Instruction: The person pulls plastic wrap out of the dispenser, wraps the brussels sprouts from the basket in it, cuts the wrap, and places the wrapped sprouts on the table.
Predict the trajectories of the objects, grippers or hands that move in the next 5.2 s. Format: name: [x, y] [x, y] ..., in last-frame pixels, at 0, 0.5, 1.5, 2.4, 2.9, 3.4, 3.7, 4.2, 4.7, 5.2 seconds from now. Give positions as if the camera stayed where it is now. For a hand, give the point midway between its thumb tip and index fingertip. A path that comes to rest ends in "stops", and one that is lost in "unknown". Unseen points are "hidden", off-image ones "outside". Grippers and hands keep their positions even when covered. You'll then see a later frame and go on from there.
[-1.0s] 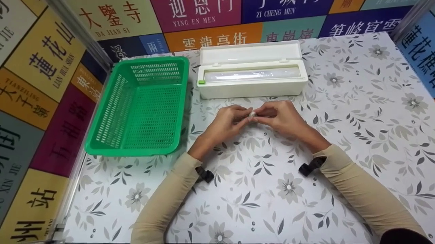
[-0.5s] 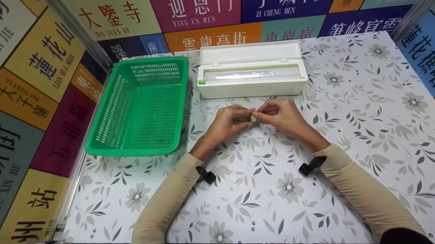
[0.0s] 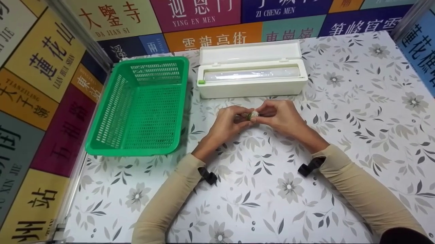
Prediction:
plastic-wrapped brussels sprout: [253, 117] [251, 116] [252, 127] [252, 131] [252, 131] [253, 129] [251, 127] [254, 131] [254, 126] [252, 126]
left hand: [258, 114] [257, 113] [257, 123] [254, 124] [253, 127] [254, 126] [254, 126] [257, 123] [255, 121] [253, 121]
right hand: [257, 114] [258, 112] [260, 125] [260, 123] [260, 124] [259, 128] [259, 126] [260, 121] stops

